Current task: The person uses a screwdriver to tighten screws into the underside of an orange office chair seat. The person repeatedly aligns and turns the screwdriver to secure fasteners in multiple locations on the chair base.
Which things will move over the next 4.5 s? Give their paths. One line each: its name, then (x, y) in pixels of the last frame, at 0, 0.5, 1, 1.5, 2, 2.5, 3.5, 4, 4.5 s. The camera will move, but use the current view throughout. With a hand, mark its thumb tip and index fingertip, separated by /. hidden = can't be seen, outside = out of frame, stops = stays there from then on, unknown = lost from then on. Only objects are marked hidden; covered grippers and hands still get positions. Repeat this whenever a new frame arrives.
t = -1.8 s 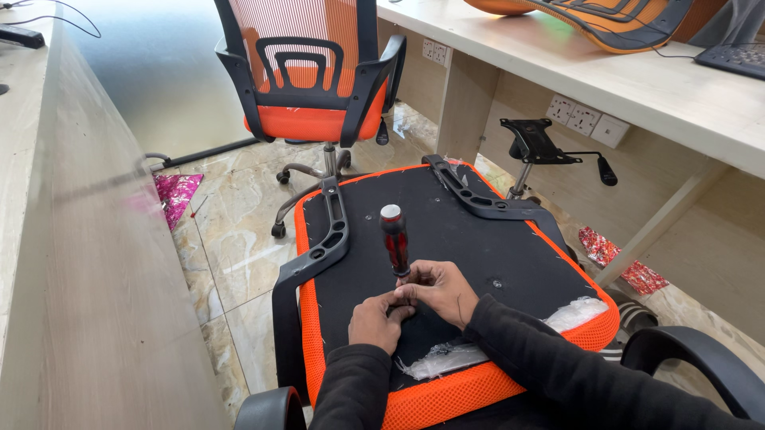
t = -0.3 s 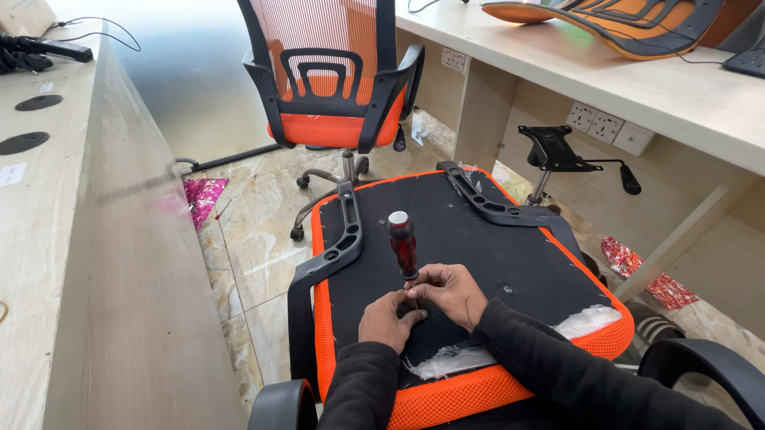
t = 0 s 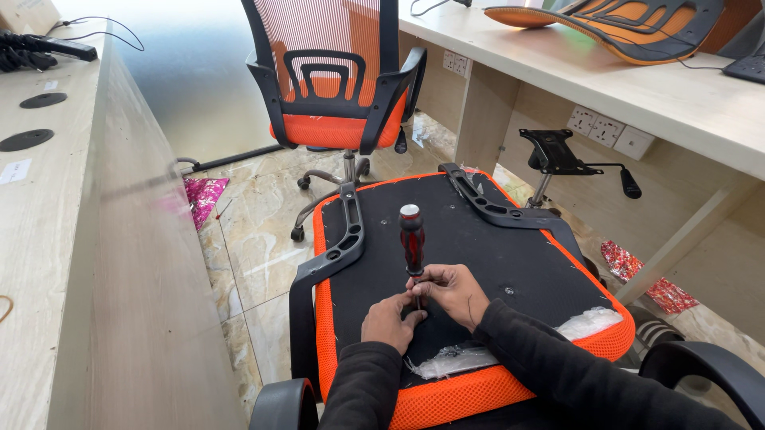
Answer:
red and black screwdriver: (414, 254) (416, 256) (412, 254) (412, 253) (413, 258) (413, 258) (409, 260) (409, 259) (474, 223)
left hand: (422, 315)/(416, 302) (420, 313)/(422, 305) (419, 312)/(420, 307) (420, 311)/(423, 307) (420, 312)/(424, 309) (420, 313)/(423, 310) (419, 312)/(424, 308) (420, 311)/(423, 310) (432, 291)/(429, 292)
right hand: (415, 288)/(409, 284) (411, 292)/(420, 287) (412, 289)/(406, 285) (414, 276)/(402, 267) (414, 275)/(400, 271) (414, 278)/(399, 269) (414, 276)/(401, 271) (414, 275)/(400, 271) (475, 238)/(458, 233)

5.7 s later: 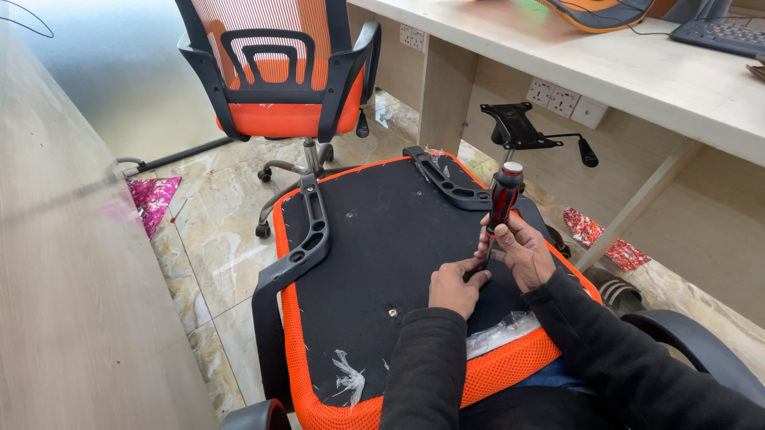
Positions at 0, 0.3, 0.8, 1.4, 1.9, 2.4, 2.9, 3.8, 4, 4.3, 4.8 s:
right hand: (500, 227)/(485, 224) (508, 221)/(480, 230) (506, 223)/(490, 232) (495, 218)/(482, 217) (499, 217)/(477, 219) (482, 240)/(483, 230) (484, 247)/(477, 238) (488, 242)/(481, 237) (483, 250)/(482, 242) (485, 244)/(480, 240) (486, 244)/(484, 239)

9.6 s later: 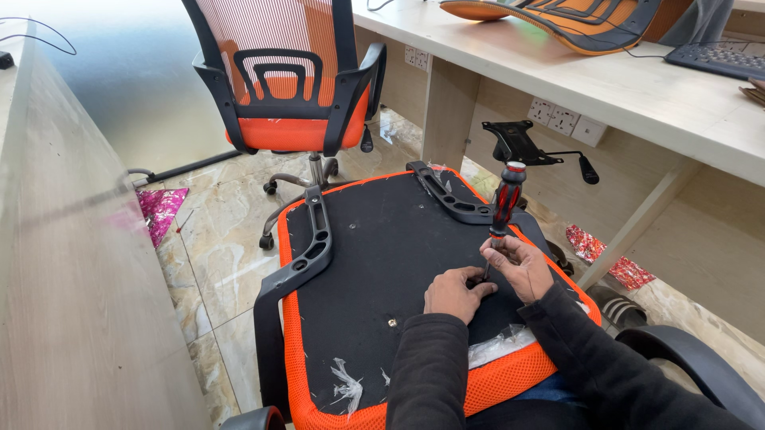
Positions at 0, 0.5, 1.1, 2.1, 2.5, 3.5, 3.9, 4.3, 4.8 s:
red and black screwdriver: (502, 214) (499, 216) (482, 240) (471, 246) stops
left hand: (494, 288)/(481, 275) (493, 293)/(481, 275) (487, 270)/(481, 275) (462, 272)/(449, 288) stops
right hand: (488, 253)/(485, 248) (487, 257)/(484, 250) (485, 264)/(474, 258) (479, 289)/(470, 285) (484, 291)/(469, 288) (487, 286)/(471, 285) (482, 287)/(477, 275) (481, 288)/(481, 280) (477, 290)/(473, 282)

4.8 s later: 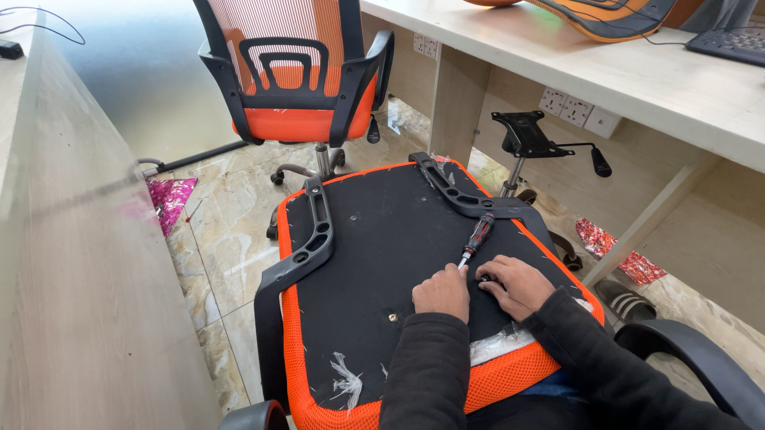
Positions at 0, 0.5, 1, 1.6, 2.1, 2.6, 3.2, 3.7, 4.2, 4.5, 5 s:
red and black screwdriver: (476, 240) (472, 239) (454, 240) (451, 241) (431, 241) (434, 242) (420, 242) (388, 250) (392, 252) (388, 253) (381, 246)
left hand: (464, 267)/(452, 281) (461, 266)/(449, 282) (445, 266)/(435, 283) (445, 267)/(435, 284) (425, 270)/(417, 287) (431, 269)/(422, 288) (419, 271)/(411, 291) (389, 279)/(385, 300) (393, 281)/(387, 301) (389, 280)/(385, 300) (385, 273)/(383, 294)
right hand: (483, 286)/(480, 278) (479, 283)/(475, 275) (463, 284)/(465, 275) (463, 283)/(464, 274) (446, 282)/(444, 275) (451, 283)/(452, 274) (440, 287)/(432, 273) (423, 289)/(405, 291) (422, 288)/(410, 287) (414, 290)/(414, 280) (409, 282)/(403, 273)

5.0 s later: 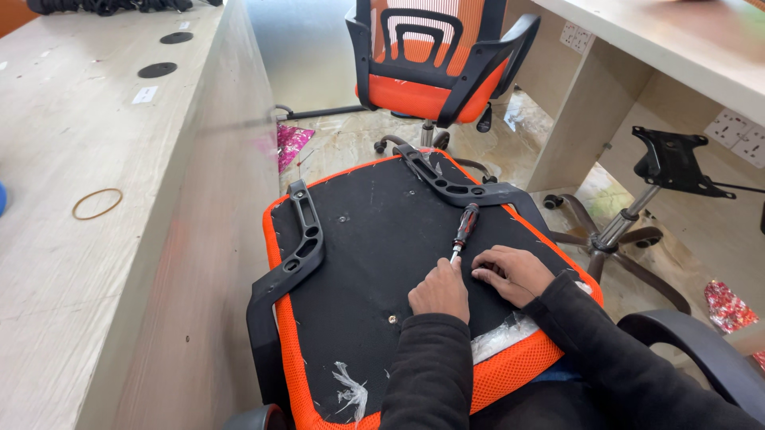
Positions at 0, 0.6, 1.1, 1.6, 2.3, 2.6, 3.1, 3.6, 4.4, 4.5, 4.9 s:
left hand: (458, 259)/(449, 278) (458, 260)/(448, 278) (453, 261)/(444, 279) (454, 261)/(445, 279) (458, 261)/(448, 277) (457, 262)/(448, 278) (458, 265)/(449, 279) (456, 279)/(455, 257) (463, 277)/(462, 270) (461, 277)/(461, 270) (473, 282)/(466, 271)
right hand: (477, 276)/(475, 266) (475, 278)/(476, 270) (471, 276)/(470, 268) (475, 279)/(471, 269) (492, 277)/(470, 272) (478, 283)/(468, 264) (480, 283)/(469, 266) (480, 281)/(469, 272) (478, 275)/(480, 268) (479, 271)/(473, 265) (502, 273)/(475, 262)

